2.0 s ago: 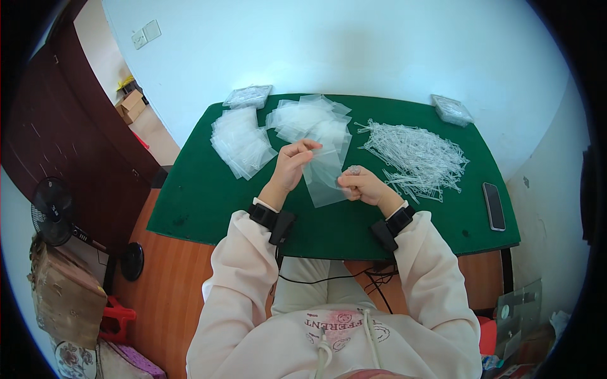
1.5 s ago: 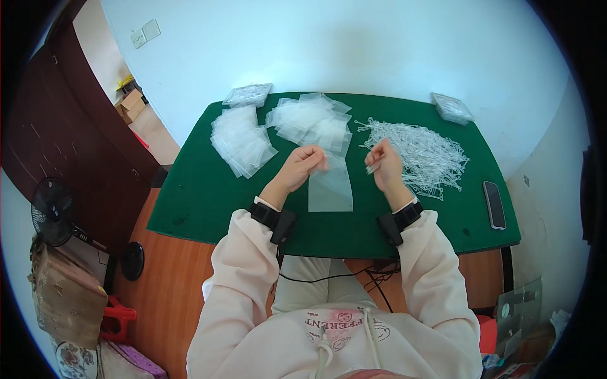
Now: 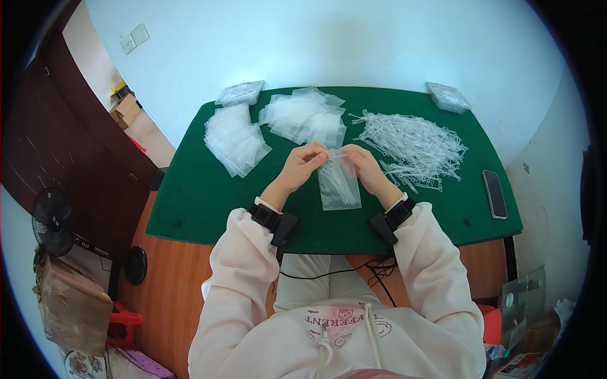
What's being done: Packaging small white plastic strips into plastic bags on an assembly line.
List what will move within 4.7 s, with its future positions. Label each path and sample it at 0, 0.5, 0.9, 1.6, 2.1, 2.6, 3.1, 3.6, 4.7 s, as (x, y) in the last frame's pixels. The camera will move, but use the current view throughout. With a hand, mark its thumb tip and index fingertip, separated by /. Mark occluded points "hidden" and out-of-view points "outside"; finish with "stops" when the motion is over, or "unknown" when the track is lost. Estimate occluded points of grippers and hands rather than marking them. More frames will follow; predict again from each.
clear zip plastic bag: (339, 182) (329, 176) (334, 161) (334, 162) (338, 162) (335, 168) (329, 181) (320, 180) (315, 172)
bundle of white plastic strips: (341, 185) (330, 174) (334, 166) (334, 169) (339, 169) (341, 172) (327, 188) (322, 183) (315, 176)
left hand: (327, 158)/(329, 160) (327, 159)/(327, 155) (328, 161)/(327, 153) (333, 169)/(330, 167) (332, 169)/(333, 165) (332, 174)/(329, 173) (326, 161)/(325, 167) (324, 155)/(324, 163) (309, 146)/(309, 153)
right hand: (347, 150)/(339, 155) (339, 166)/(335, 165) (340, 164)/(339, 162) (337, 171)/(338, 169) (338, 173)/(336, 171) (340, 159)/(339, 162) (344, 153)/(346, 161) (337, 167)/(339, 171) (347, 156)/(348, 161)

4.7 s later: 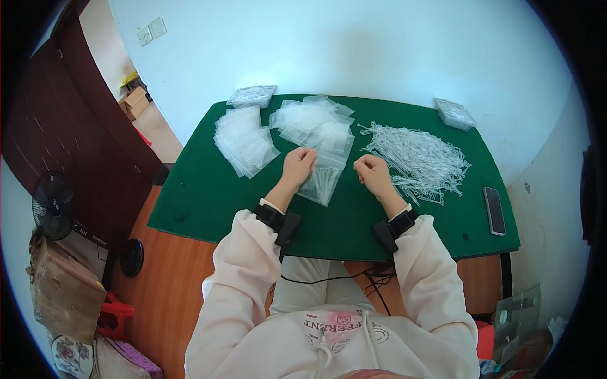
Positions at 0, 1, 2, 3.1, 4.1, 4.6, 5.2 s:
clear zip plastic bag: (322, 178) (352, 200) (349, 184) (342, 193) (352, 200) (349, 187) (335, 198)
bundle of white plastic strips: (322, 183) (352, 203) (350, 191) (343, 199) (353, 203) (350, 191) (336, 201)
left hand: (318, 153)/(317, 160) (342, 181)/(341, 185) (333, 172)/(330, 171) (335, 170)/(332, 169) (342, 181)/(338, 184) (332, 170)/(329, 172) (337, 174)/(336, 174)
right hand: (354, 165)/(355, 170) (344, 174)/(345, 176) (359, 163)/(361, 163) (348, 174)/(351, 174) (346, 175)/(346, 174) (358, 165)/(359, 165) (343, 179)/(345, 180)

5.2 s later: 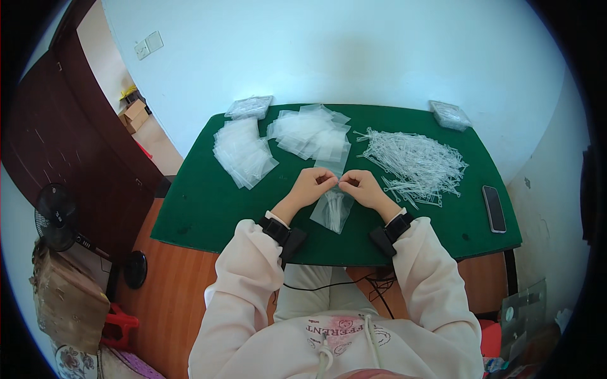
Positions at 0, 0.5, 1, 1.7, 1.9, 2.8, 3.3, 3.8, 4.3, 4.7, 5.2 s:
clear zip plastic bag: (333, 206) (332, 204) (356, 194) (351, 203) (349, 203) (350, 204) (339, 178) (341, 178) (262, 171) (263, 164) (251, 151)
bundle of white plastic strips: (334, 208) (333, 208) (357, 199) (353, 206) (350, 207) (353, 207) (343, 178) (346, 176) (264, 169) hidden hidden
left hand: (334, 182)/(333, 182) (330, 178)/(329, 180) (334, 184)/(332, 186) (341, 187)/(337, 186) (340, 184)/(336, 186) (339, 180)/(341, 176) (323, 171)/(322, 173) (325, 181)/(321, 183) (255, 185)/(253, 186) (264, 174)/(246, 153) (250, 165)/(234, 140)
right hand: (341, 186)/(342, 187) (342, 183)/(345, 184) (356, 167)/(356, 171) (343, 179)/(343, 181) (344, 178)/(345, 180) (347, 174)/(345, 180) (352, 168)/(350, 173) (359, 162)/(359, 168) (354, 163)/(356, 170) (354, 166)/(357, 172) (350, 173)/(354, 177)

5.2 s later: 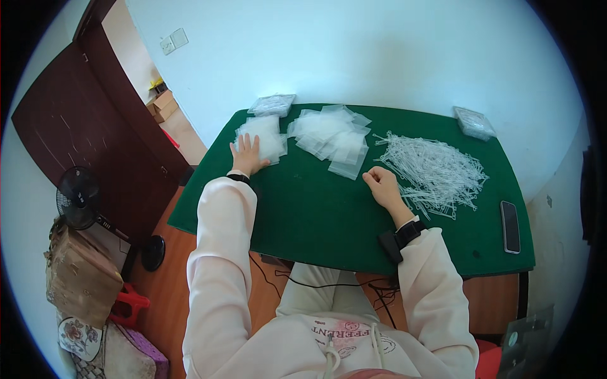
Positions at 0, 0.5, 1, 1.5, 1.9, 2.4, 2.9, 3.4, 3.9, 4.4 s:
left hand: (269, 161)/(255, 136) (271, 159)/(260, 131) (354, 183)/(349, 145) (355, 177)/(347, 152) stops
right hand: (364, 176)/(369, 180) (367, 174)/(373, 176) (406, 166)/(428, 154) (396, 170)/(417, 156) stops

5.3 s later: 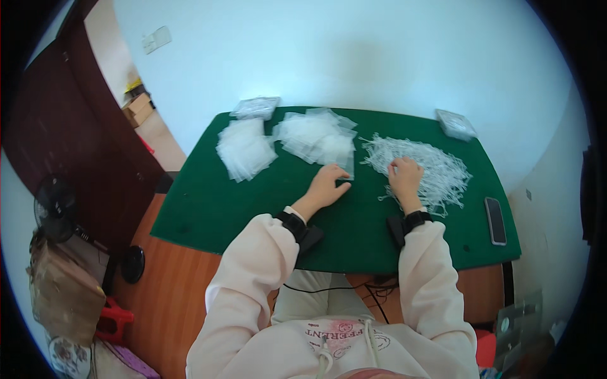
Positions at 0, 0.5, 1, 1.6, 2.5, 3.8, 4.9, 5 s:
left hand: (346, 186)/(345, 177) (351, 185)/(351, 177) (353, 192)/(356, 182) (357, 200)/(362, 191) (351, 182)/(354, 185) (343, 176)/(345, 180) (339, 162)/(345, 166) (337, 163)/(344, 166)
right hand: (392, 167)/(393, 167) (382, 172)/(385, 172) (367, 188)/(372, 187) (360, 205)/(362, 202) (357, 199)/(360, 197) (380, 178)/(379, 175) (386, 175)/(386, 169) (386, 177)/(386, 171)

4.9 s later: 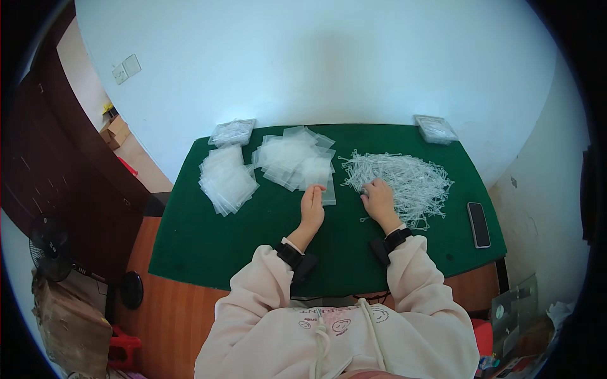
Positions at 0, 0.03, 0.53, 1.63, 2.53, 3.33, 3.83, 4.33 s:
small bunch of white plastic strips: hidden hidden (371, 192) (344, 195) (336, 193) (344, 202) (336, 196) (340, 202)
left hand: (319, 185)/(325, 187) (317, 185)/(323, 187) (304, 181)/(311, 181) (338, 202)/(342, 203) (331, 193)/(334, 195) (339, 204)/(344, 205) (331, 195)/(336, 196) (332, 194)/(337, 196)
right hand: (366, 191)/(366, 185) (367, 193)/(366, 187) (372, 192)/(373, 191) (355, 197)/(362, 190) (357, 196)/(356, 194) (351, 205)/(355, 196) (363, 198)/(364, 198) (349, 205)/(349, 204)

